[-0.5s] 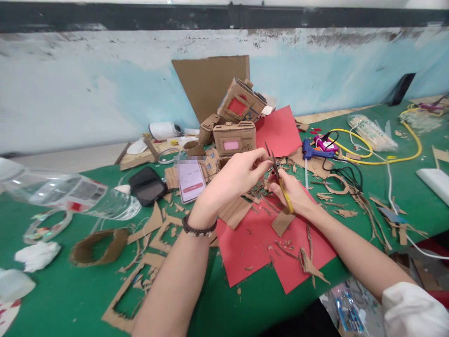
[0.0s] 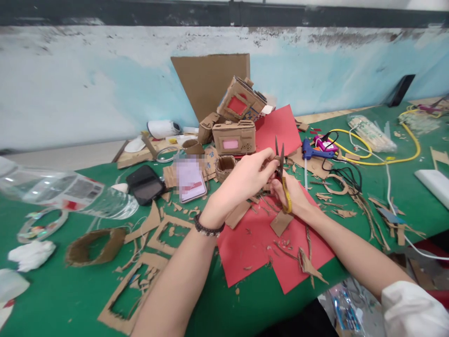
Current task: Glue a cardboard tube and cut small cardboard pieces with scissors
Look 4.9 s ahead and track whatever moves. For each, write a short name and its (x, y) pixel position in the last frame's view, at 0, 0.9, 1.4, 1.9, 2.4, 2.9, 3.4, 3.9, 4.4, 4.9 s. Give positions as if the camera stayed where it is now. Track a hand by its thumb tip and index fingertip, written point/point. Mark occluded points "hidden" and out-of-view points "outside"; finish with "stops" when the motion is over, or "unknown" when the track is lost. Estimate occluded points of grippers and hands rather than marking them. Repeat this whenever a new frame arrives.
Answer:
tiny cardboard piece: (278, 161) (275, 159) (273, 158) (277, 157) (279, 157) (268, 162) (278, 154) (279, 158) (273, 163) (273, 161)
left hand: (277, 162)/(273, 171) (276, 162)/(273, 160) (272, 161)/(270, 163) (279, 158)/(274, 163) (280, 158)/(276, 164) (263, 164)/(265, 170) (279, 154)/(275, 156) (280, 157)/(277, 161) (272, 163)/(269, 169) (273, 163)/(271, 171)

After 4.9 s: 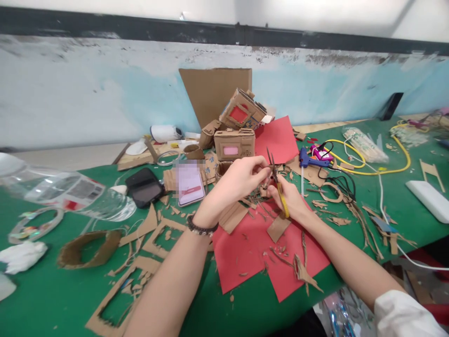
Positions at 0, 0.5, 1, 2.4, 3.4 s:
yellow-handled scissors: (276, 182) (276, 181) (276, 180) (273, 184) (306, 170)
tiny cardboard piece: (271, 168) (271, 168) (271, 167) (264, 166) (281, 173)
left hand: (271, 170)/(269, 178) (269, 168)/(267, 177) (270, 167)/(266, 176) (262, 168)/(262, 173) (286, 178)/(286, 171)
right hand: (265, 187)/(270, 189) (266, 186)/(269, 189) (266, 185)/(271, 190) (264, 188)/(275, 193) (285, 170)/(284, 179)

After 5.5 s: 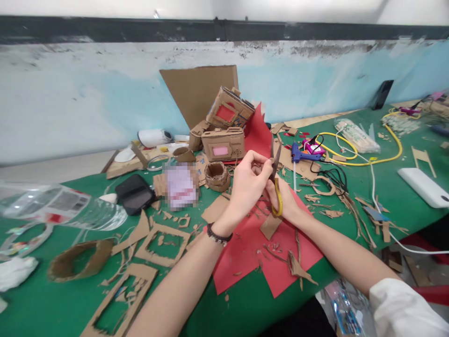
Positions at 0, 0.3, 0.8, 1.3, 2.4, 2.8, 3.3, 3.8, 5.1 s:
tiny cardboard piece: (272, 162) (271, 161) (267, 162) (263, 160) (264, 160) (262, 162) (258, 166) (254, 169) (267, 163)
left hand: (273, 162)/(268, 166) (269, 160)/(266, 164) (266, 163)/(262, 165) (263, 160)/(261, 163) (267, 159)/(262, 162) (263, 162)/(261, 164) (256, 169)/(259, 168) (253, 172)/(258, 169) (268, 165)/(264, 164)
right hand: (261, 179)/(257, 179) (262, 178)/(261, 179) (260, 181)/(261, 182) (257, 181)/(262, 185) (257, 182)/(259, 183) (258, 182)/(259, 184) (258, 183)/(268, 183) (265, 176)/(276, 175) (261, 180)/(259, 186)

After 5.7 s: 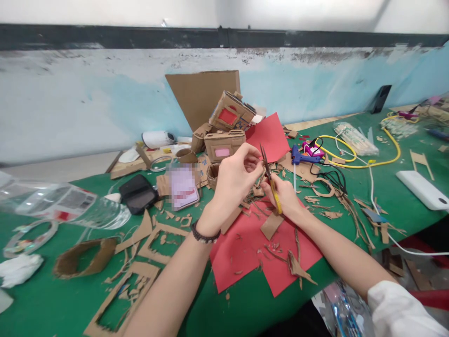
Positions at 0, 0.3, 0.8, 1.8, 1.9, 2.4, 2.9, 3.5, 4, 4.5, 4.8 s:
yellow-handled scissors: (270, 179) (269, 180) (266, 181) (270, 176) (269, 177) (269, 179) (267, 181) (268, 182) (273, 174) (281, 164) (298, 156)
left hand: (263, 163)/(260, 161) (260, 164)/(258, 158) (258, 166)/(255, 158) (195, 213)/(195, 212) (199, 211)/(200, 208) (199, 214)/(201, 211) (197, 222)/(205, 216) (202, 217)/(203, 215) (202, 210)/(208, 201) (277, 213)/(270, 206) (269, 185)/(267, 181)
right hand: (260, 183)/(264, 187) (259, 183)/(266, 187) (257, 183)/(265, 190) (260, 178)/(267, 183) (260, 178)/(267, 183) (259, 180)/(266, 185) (258, 181)/(265, 185) (258, 181)/(266, 186) (264, 174)/(271, 181) (274, 165)/(275, 176) (289, 158)/(280, 163)

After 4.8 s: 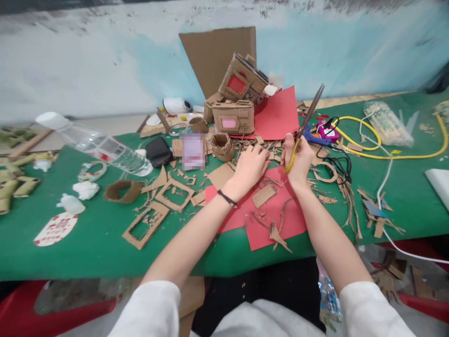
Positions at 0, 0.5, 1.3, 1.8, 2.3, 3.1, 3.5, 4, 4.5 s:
yellow-handled scissors: (300, 133) (302, 134) (248, 166) (253, 168) stops
left hand: (269, 162)/(268, 157) (268, 141)/(268, 143) (229, 148)/(232, 156) (233, 150)/(235, 157) (237, 155)/(235, 160) (232, 148)/(230, 155) (235, 153)/(231, 156) (238, 157)/(232, 161) (234, 150)/(234, 159)
right hand: (288, 134)/(282, 140) (289, 133)/(285, 146) (233, 174)/(241, 169) (237, 172)/(247, 172) (239, 172)/(253, 175) (238, 171)/(252, 174) (237, 171)/(249, 175) (238, 170)/(250, 177) (237, 170)/(247, 173)

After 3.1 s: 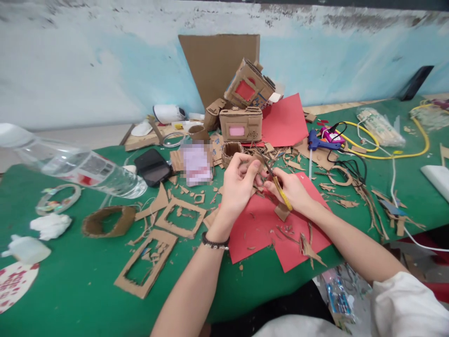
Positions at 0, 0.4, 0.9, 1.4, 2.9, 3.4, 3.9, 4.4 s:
left hand: (265, 159)/(254, 166) (265, 164)/(257, 168) (267, 169)/(258, 173) (268, 162)/(260, 170) (266, 161)/(258, 167) (266, 170)/(258, 175) (264, 175)/(261, 176) (265, 166)/(263, 173)

